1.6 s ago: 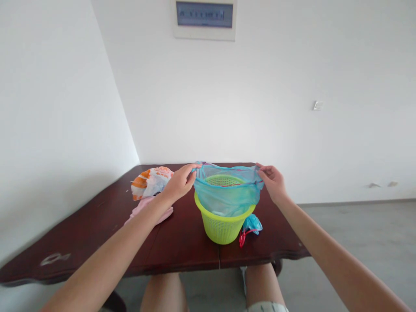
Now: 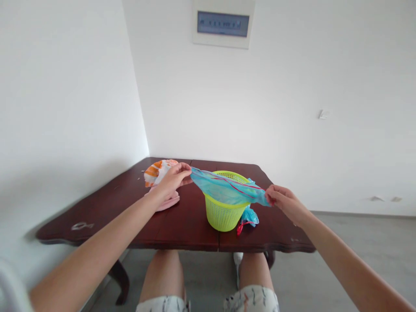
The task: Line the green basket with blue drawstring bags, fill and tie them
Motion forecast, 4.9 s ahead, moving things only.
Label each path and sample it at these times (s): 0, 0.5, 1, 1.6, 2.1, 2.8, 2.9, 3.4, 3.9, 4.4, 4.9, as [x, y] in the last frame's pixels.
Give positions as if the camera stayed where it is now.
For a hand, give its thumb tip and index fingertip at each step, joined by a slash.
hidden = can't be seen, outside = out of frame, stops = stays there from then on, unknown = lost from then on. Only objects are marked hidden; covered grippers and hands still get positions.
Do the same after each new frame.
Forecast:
blue drawstring bag: [228, 189] [230, 187] [236, 188] [231, 200] [230, 196] [229, 195] [229, 195] [224, 190] [233, 201] [239, 199] [236, 196]
left hand: [193, 172]/[189, 171] [197, 176]/[197, 175] [231, 197]/[229, 198] [196, 232]/[183, 232] [202, 164]/[210, 149] [247, 159]/[239, 173] [242, 155]/[233, 171] [229, 149]/[235, 161] [237, 172]/[249, 162] [239, 206]/[256, 198] [211, 196]/[219, 212]
right hand: [266, 190]/[269, 200] [282, 175]/[281, 181] [281, 171]/[281, 174] [288, 188]/[292, 180] [269, 172]/[268, 168] [242, 159]/[237, 155] [240, 161]/[238, 162] [229, 180]/[235, 191] [237, 167]/[231, 178] [248, 162]/[244, 169] [254, 163]/[251, 169]

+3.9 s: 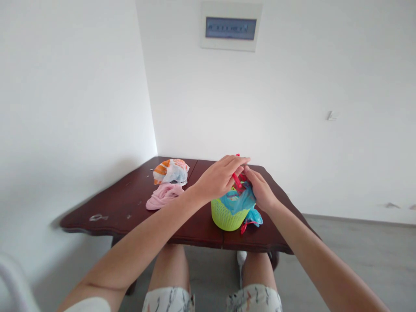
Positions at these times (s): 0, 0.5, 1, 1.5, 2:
blue drawstring bag: [238, 198] [244, 197] [240, 194] [241, 199] [239, 189]
left hand: [242, 171]/[254, 162] [244, 203]/[261, 196] [217, 193]/[225, 208] [241, 204]/[234, 192] [231, 196]/[240, 184]
right hand: [242, 166]/[236, 176] [253, 162]/[249, 169] [259, 163]/[256, 169] [242, 170]/[238, 176] [235, 185]/[239, 194]

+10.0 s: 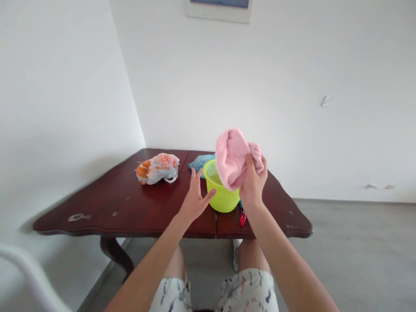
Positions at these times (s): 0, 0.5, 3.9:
blue drawstring bag: [242, 209] [242, 209] [224, 294]
pink cloth: [236, 159] [152, 184] [168, 193]
left hand: [215, 190]/[202, 170] [177, 199]/[173, 189] unknown
right hand: [249, 156]/[251, 156] [173, 195]/[173, 175] [253, 240]/[259, 249]

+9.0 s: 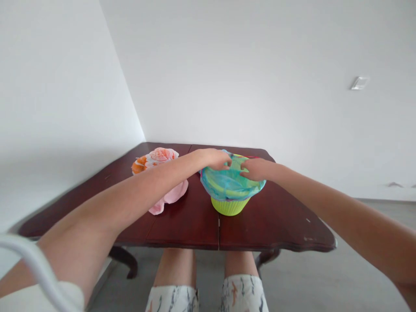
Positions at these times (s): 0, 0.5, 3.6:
left hand: [226, 170]/[229, 168] [226, 155]/[228, 153] [236, 198]/[225, 189]
right hand: [240, 174]/[243, 175] [250, 157]/[252, 158] unknown

